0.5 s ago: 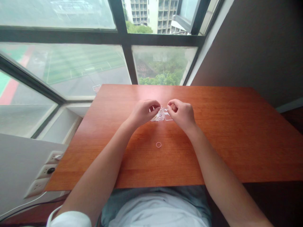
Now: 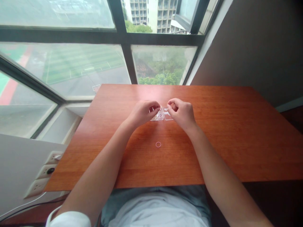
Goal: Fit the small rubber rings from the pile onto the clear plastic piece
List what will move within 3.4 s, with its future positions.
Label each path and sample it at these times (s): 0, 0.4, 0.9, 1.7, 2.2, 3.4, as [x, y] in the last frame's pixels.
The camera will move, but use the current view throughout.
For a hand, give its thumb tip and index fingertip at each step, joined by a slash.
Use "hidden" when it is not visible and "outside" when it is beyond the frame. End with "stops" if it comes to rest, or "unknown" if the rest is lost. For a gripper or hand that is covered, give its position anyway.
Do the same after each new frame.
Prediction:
small pale pink rubber ring: [158, 144] [158, 144] [158, 144] [158, 122] [164, 108] hidden
left hand: [159, 110]/[159, 111] [159, 110]/[160, 111] [156, 108]/[157, 110] [157, 109]/[158, 111] [162, 107]/[161, 112] [157, 109]/[155, 105]
right hand: [169, 107]/[168, 106] [167, 108]/[166, 107] [160, 143]/[160, 142] [159, 123]/[159, 124] [164, 110]/[164, 110] [176, 108]/[178, 109]

